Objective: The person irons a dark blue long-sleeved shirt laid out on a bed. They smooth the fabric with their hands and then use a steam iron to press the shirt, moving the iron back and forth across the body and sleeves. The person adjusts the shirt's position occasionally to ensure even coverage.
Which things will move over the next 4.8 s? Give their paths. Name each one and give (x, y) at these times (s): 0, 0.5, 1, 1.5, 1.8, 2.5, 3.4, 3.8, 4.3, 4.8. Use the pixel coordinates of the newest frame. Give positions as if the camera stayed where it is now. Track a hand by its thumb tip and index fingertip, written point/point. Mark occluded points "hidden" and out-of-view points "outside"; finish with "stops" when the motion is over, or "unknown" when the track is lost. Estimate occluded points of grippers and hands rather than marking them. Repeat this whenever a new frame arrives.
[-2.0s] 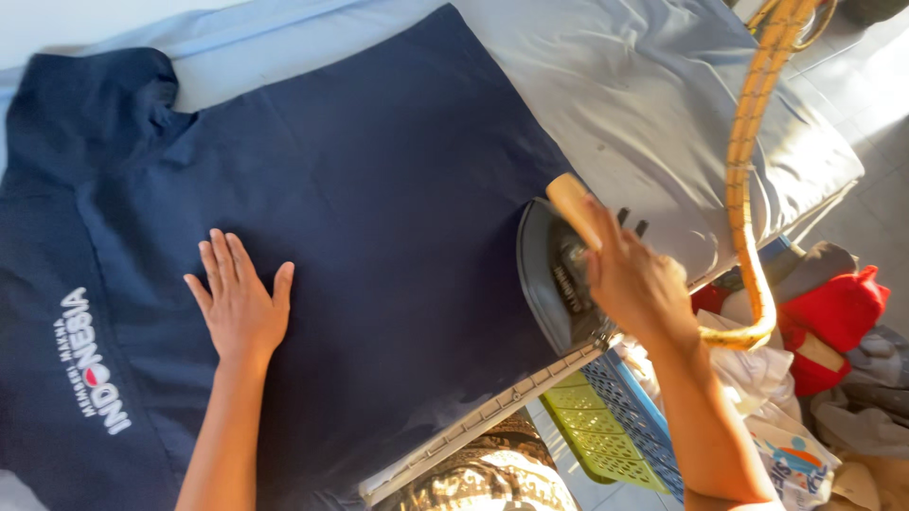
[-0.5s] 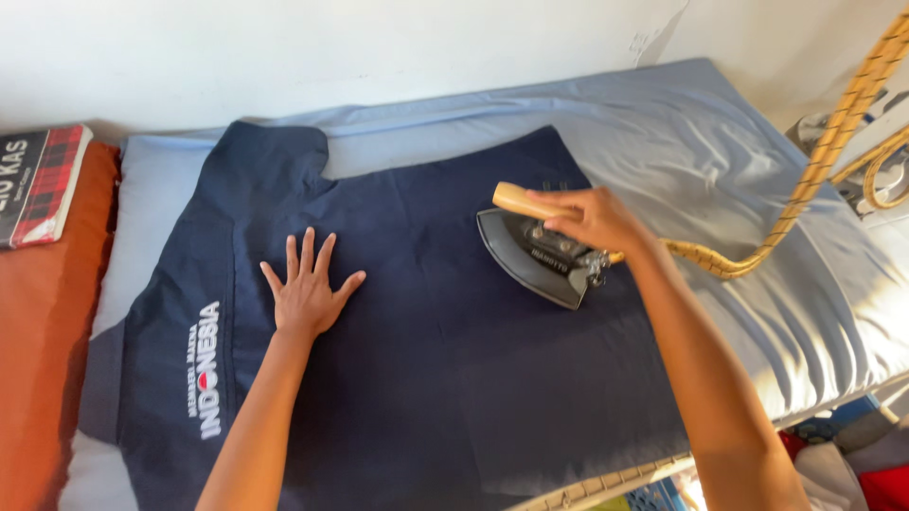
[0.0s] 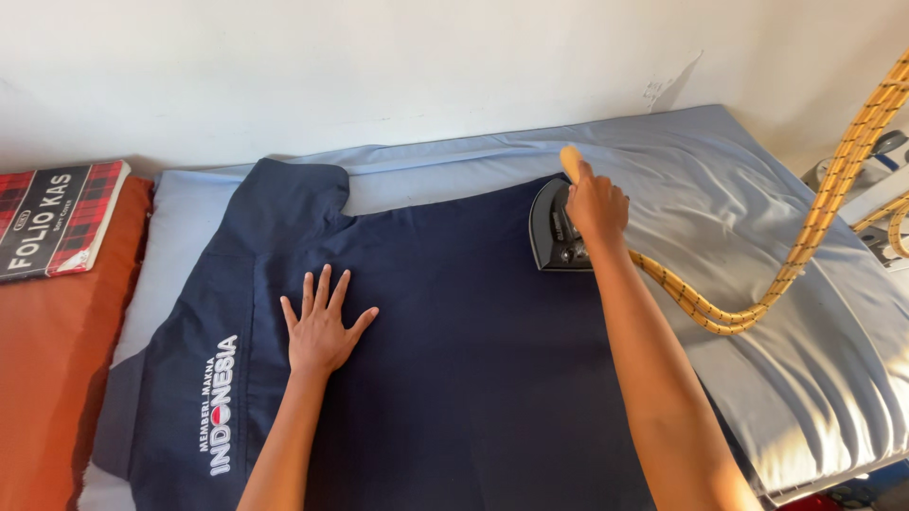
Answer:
black steam iron with wooden handle: (565, 221) (528, 275) (485, 239) (455, 299) (428, 254) (367, 301) (317, 343) (278, 322) (230, 311) (267, 368)
right hand: (570, 189)/(579, 164) (529, 258)/(531, 239) (476, 200)/(497, 195) (450, 273)/(461, 251) (416, 217)/(435, 207) (355, 279)/(354, 240) (309, 312)/(277, 275) (258, 303)/(217, 261) (215, 277)/(177, 235) (284, 349)/(197, 324)

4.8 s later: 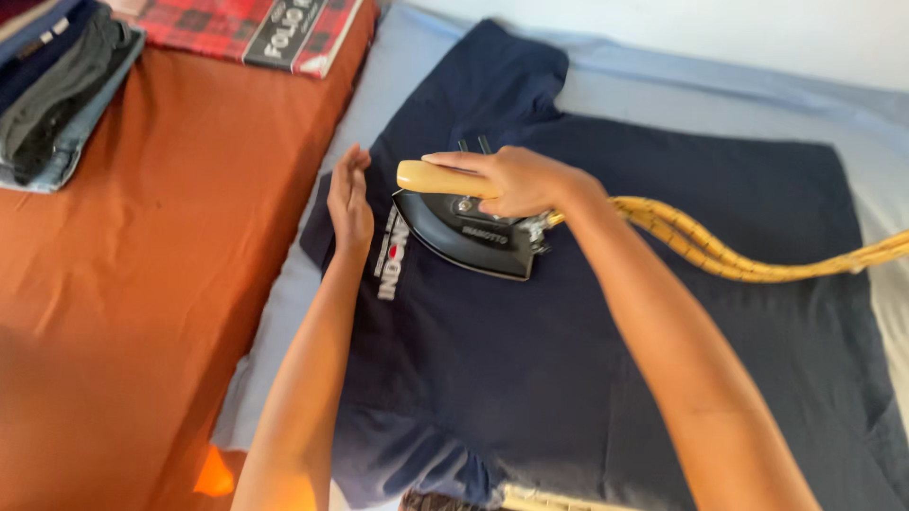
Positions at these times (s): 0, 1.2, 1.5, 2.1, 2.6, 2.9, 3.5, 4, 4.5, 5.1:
black steam iron with wooden handle: (469, 220) (502, 387) (624, 359) (696, 389) (895, 373) outside (882, 375) (867, 282) (845, 249) (831, 209)
left hand: (360, 172)/(359, 151) (428, 250)/(405, 214) (447, 261)/(407, 220) (609, 247)/(582, 195) (598, 249)/(568, 198) (600, 245)/(571, 194) (593, 245)/(571, 192) (575, 214)/(558, 170) (569, 212)/(552, 163) (567, 210)/(548, 162)
right hand: (487, 209)/(426, 157) (532, 374)/(525, 351) (657, 342)/(670, 311) (731, 380)/(732, 347) outside outside outside (887, 268)/outside (883, 230)/(906, 178) (864, 187)/(862, 134)

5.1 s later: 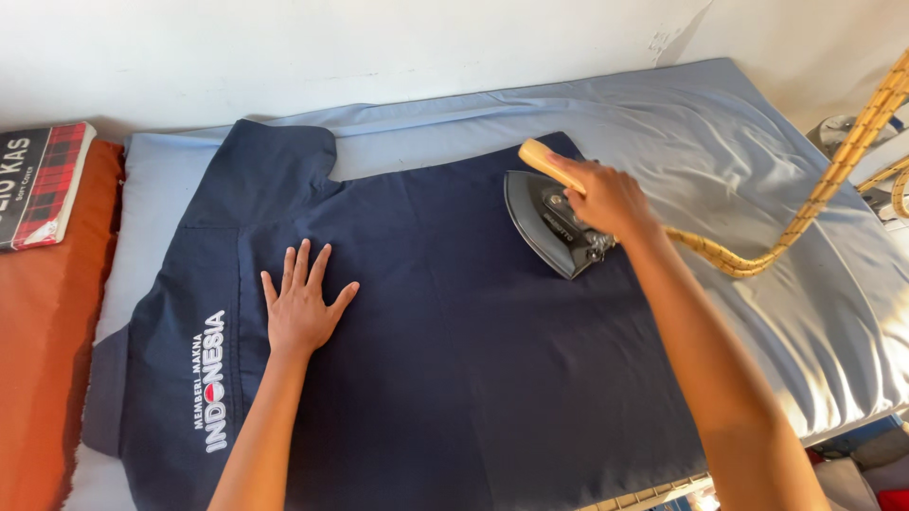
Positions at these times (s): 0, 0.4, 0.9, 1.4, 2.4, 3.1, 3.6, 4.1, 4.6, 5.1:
black steam iron with wooden handle: (558, 214) (574, 180) (538, 261) (520, 244) (462, 232) (478, 381) (469, 300) (403, 370) (329, 267) (287, 285)
right hand: (570, 191)/(550, 154) (586, 165)/(593, 116) (549, 244)/(522, 202) (531, 222)/(523, 175) (463, 201)/(457, 168) (495, 369)/(464, 329) (479, 280)/(472, 238) (412, 354)/(381, 313) (324, 239)/(307, 199) (281, 260)/(249, 227)

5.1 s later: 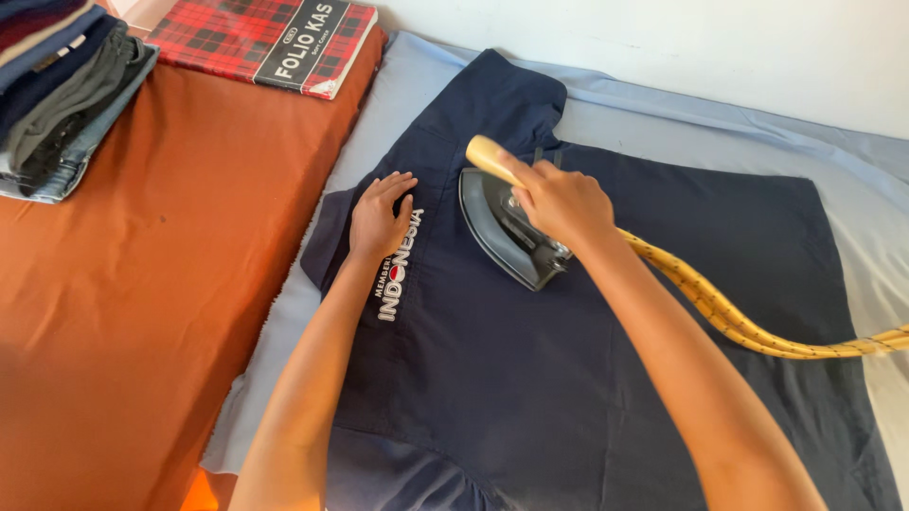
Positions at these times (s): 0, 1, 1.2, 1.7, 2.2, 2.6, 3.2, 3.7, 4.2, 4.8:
black steam iron with wooden handle: (513, 219) (443, 173) (458, 204) (574, 232) (699, 255) (711, 279) (811, 210) (863, 375) (831, 210) (735, 266)
left hand: (408, 196)/(413, 181) (374, 163)/(367, 132) (371, 166)/(336, 127) (425, 196)/(431, 176) (444, 197)/(430, 190) (603, 223)/(571, 172) (607, 228)/(581, 178) (613, 233)/(586, 183) (601, 226)/(577, 181) (579, 212)/(570, 177)
right hand: (516, 194)/(503, 155) (439, 141)/(416, 96) (452, 177)/(423, 134) (588, 194)/(589, 151) (714, 224)/(720, 167) (742, 256)/(760, 197) (845, 192)/(860, 134) outside (879, 192)/(898, 137) (737, 244)/(724, 193)

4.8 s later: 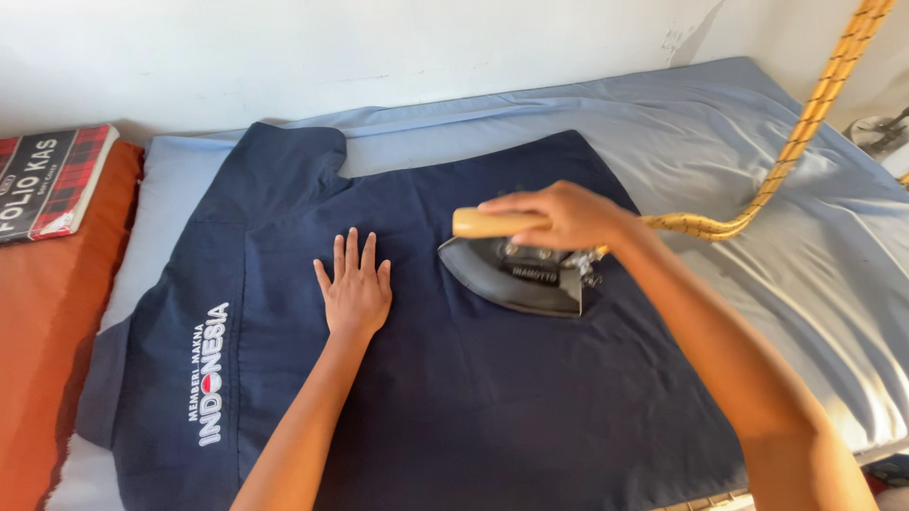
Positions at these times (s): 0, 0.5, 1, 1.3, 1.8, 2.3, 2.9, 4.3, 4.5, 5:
black steam iron with wooden handle: (518, 264) (465, 211) (469, 335) (427, 323) (387, 229) (318, 335) (260, 296) (271, 427) (243, 426) outside
left hand: (388, 261)/(370, 232) (376, 259)/(363, 231) (307, 289)/(292, 250) (208, 316)/(200, 285) (195, 317)/(192, 294) (191, 323)/(185, 300) (112, 319)/(126, 293) (116, 308)/(146, 281) (162, 310)/(184, 293) (248, 368)/(197, 337)
right hand: (512, 244)/(482, 205) (459, 165)/(462, 137) (462, 317)/(423, 278) (425, 295)/(414, 249) (375, 196)/(389, 172) (312, 303)/(292, 260) (239, 274)/(213, 242) (274, 400)/(259, 375) (243, 391)/(223, 367) (373, 492)/(346, 468)

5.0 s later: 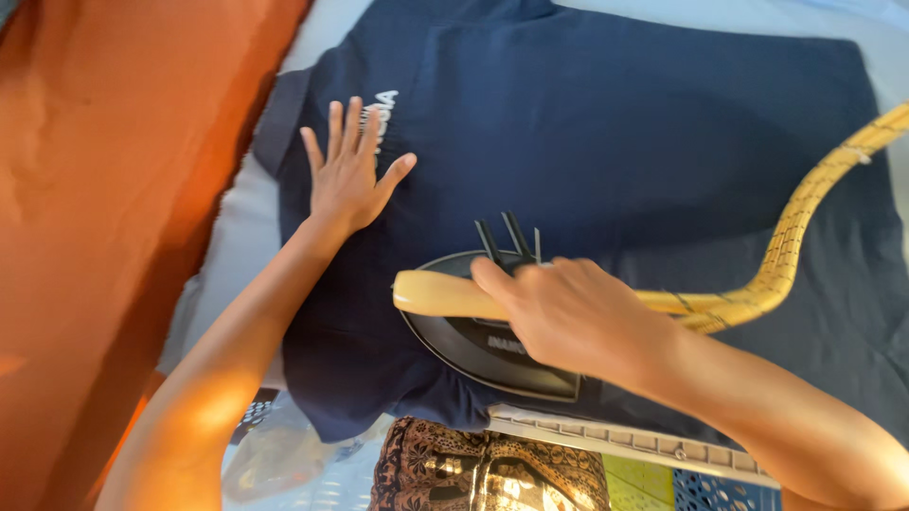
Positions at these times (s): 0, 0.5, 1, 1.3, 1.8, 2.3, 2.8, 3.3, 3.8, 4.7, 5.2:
black steam iron with wooden handle: (491, 322) (735, 240) (787, 325) outside outside (878, 190) (849, 158) (814, 187) (890, 81) (785, 128) (729, 72)
left hand: (408, 154)/(367, 107) (621, 205)/(594, 133) (615, 209)/(596, 141) (620, 209)/(600, 138) (637, 169)/(611, 100) (632, 174)/(608, 108) (619, 171)/(601, 115) (585, 124)/(585, 88) (586, 124)/(585, 90) (582, 123)/(576, 85) (577, 125)/(568, 80)
right hand: (518, 301)/(499, 271) (783, 216)/(814, 180) (840, 319)/(847, 281) outside outside outside (879, 126)/(885, 76) (842, 161)/(854, 115) outside (810, 104)/(815, 49) (741, 28)/outside

